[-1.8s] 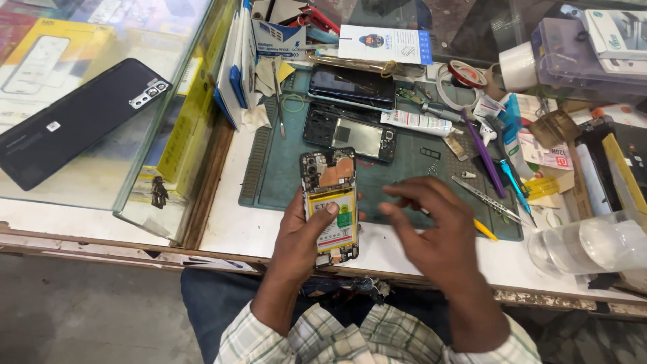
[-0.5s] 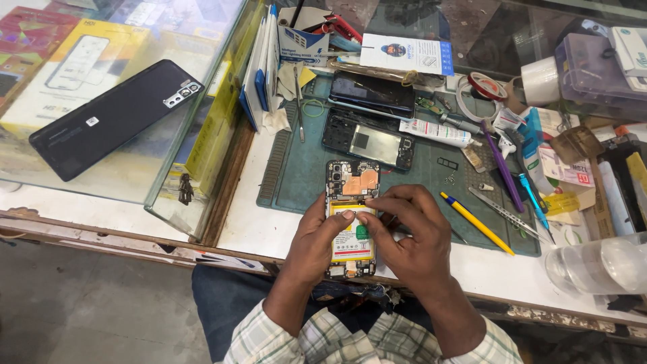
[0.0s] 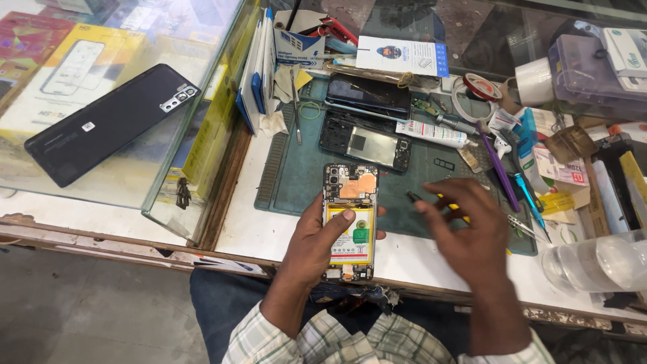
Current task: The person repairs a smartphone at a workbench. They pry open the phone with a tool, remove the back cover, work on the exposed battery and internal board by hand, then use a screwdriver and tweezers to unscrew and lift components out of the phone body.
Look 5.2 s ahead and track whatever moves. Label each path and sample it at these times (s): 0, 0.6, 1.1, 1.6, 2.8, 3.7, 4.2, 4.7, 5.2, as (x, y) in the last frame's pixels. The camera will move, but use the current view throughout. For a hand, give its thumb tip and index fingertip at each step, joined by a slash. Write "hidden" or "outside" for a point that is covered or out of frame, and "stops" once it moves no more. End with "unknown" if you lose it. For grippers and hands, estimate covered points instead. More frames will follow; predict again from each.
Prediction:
opened smartphone with exposed yellow battery: (350, 222) (347, 225) (358, 230) (356, 231) (325, 218) (316, 216) (325, 214) (332, 214) (342, 217)
gray precision screwdriver: (454, 123) (454, 123) (454, 123) (454, 123) (454, 123) (454, 123) (454, 123) (445, 121) (501, 77)
left hand: (352, 210)/(360, 188) (358, 215)/(351, 181) (366, 226)/(353, 172) (364, 227)/(354, 173) (330, 209)/(318, 176) (319, 206)/(311, 179) (330, 200)/(320, 173) (340, 204)/(330, 173) (349, 205)/(343, 175)
right hand: (419, 207)/(426, 188) (479, 234)/(487, 217) (435, 227)/(442, 209) (518, 212)/(514, 190) (396, 272)/(424, 280) (370, 281)/(396, 287) (457, 154)/(465, 155) (461, 126)/(453, 117) (488, 84)/(495, 66)

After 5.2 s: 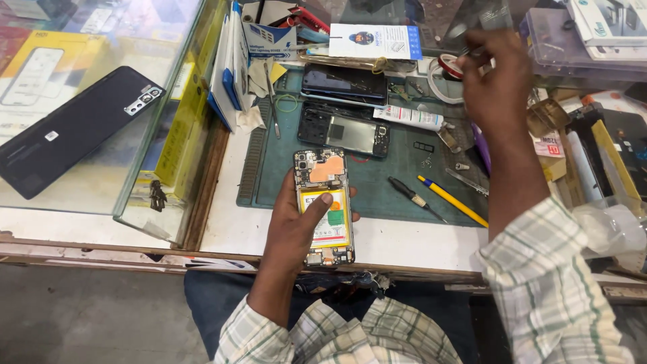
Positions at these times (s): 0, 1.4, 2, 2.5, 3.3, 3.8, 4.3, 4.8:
gray precision screwdriver: (473, 55) (373, 155) (372, 159) (363, 166) stops
right hand: (461, 63)/(466, 44) (362, 174)/(390, 118) (360, 175)/(381, 129) (353, 182)/(359, 147) (377, 167)/(366, 128) (372, 168)/(367, 128) (373, 169)/(367, 127) (357, 173)/(366, 129)

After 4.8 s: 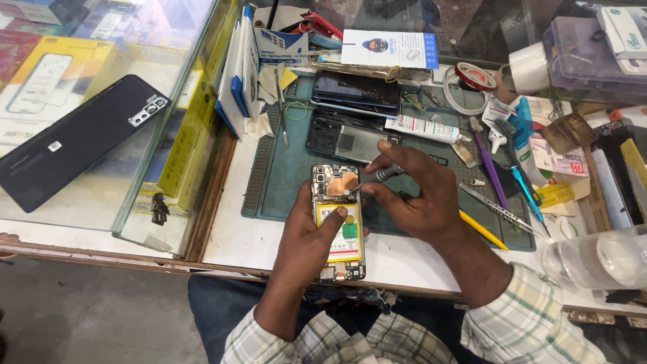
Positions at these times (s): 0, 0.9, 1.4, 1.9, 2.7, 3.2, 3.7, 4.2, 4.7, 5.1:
gray precision screwdriver: (379, 176) (404, 147) (416, 139) (440, 135) (456, 127) (432, 138) (379, 202) (381, 203) (384, 203) (389, 202)
right hand: (368, 185)/(379, 141) (405, 150)/(430, 98) (413, 138)/(423, 112) (434, 132)/(445, 131) (451, 116)/(458, 119) (425, 148)/(425, 146) (362, 215)/(350, 189) (362, 218)/(360, 199) (366, 216)/(364, 197) (371, 214)/(369, 199)

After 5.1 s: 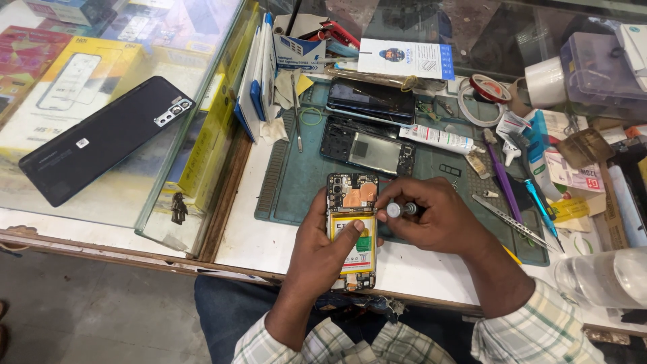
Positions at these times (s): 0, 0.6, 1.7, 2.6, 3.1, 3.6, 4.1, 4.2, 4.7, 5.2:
gray precision screwdriver: (401, 209) (398, 212) (391, 221) (389, 215) (384, 217) (382, 227) (411, 205) (405, 211) (402, 212) (410, 200)
left hand: (361, 221)/(353, 188) (362, 223)/(358, 191) (356, 221)/(347, 178) (362, 231)/(357, 190) (360, 230)/(357, 189) (344, 209)/(349, 186) (339, 207)/(345, 185) stops
right hand: (382, 221)/(381, 206) (378, 223)/(381, 211) (372, 231)/(368, 203) (376, 227)/(366, 209) (376, 228)/(367, 211) (371, 229)/(355, 211) (386, 209)/(377, 193) (381, 216)/(370, 198) (375, 225)/(366, 211) (382, 212)/(375, 197)

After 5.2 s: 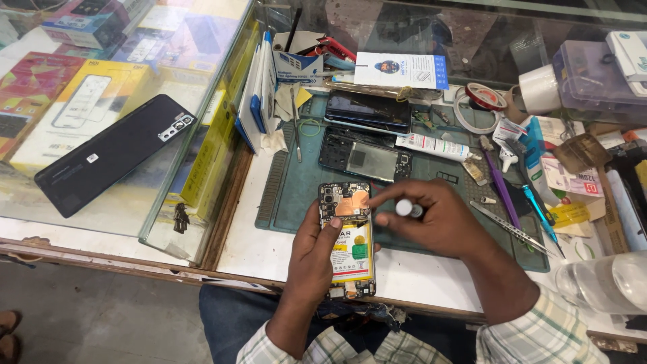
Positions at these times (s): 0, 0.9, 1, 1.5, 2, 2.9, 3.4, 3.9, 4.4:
gray precision screwdriver: (408, 208) (429, 163) (427, 163) (446, 151) (447, 151) (444, 151) (534, 140) (516, 164) (504, 168)
perforated metal tweezers: (513, 230) (513, 230) (513, 230) (513, 230) (513, 230) (513, 230) (513, 230) (513, 230) (501, 219)
left hand: (337, 218)/(344, 197) (340, 219)/(347, 195) (342, 219)/(347, 195) (343, 219)/(349, 196) (346, 219)/(352, 197) (350, 223)/(353, 199) (348, 230)/(349, 205) (348, 229)/(349, 203) (355, 226)/(356, 199)
right hand: (381, 221)/(374, 206) (415, 170)/(412, 168) (413, 170)/(409, 166) (430, 154)/(426, 143) (434, 151)/(440, 143) (433, 153)/(443, 146) (517, 145)/(519, 131) (499, 174)/(510, 156) (518, 232)/(512, 215)

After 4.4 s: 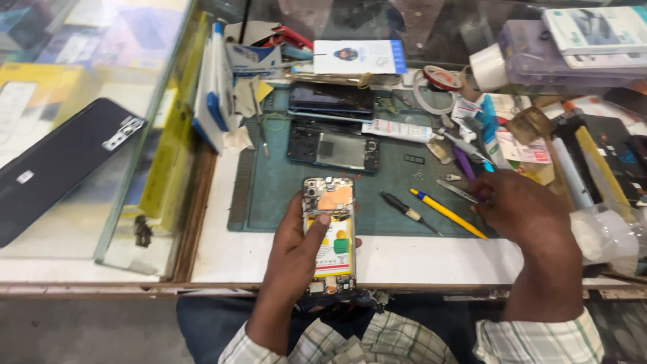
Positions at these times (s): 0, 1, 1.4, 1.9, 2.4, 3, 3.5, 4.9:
opened smartphone with exposed yellow battery: (329, 236) (339, 246) (347, 265) (350, 273) (352, 272) (352, 277) stops
perforated metal tweezers: (463, 193) (453, 220) (460, 217) (452, 221) (443, 227) (431, 226) (416, 229) (394, 237)
left hand: (327, 216)/(326, 190) (347, 234)/(347, 199) (359, 256)/(365, 223) (365, 269)/(377, 235) (367, 266)/(376, 233) (369, 270)/(376, 236) (372, 273)/(373, 250) (372, 275)/(368, 259)
right hand: (479, 204)/(472, 189) (432, 201)/(432, 190) (430, 205)/(430, 197) (416, 212)/(423, 203) (411, 217)/(419, 207) (410, 218)/(417, 208) (399, 228)/(410, 208) (388, 234)/(404, 217)

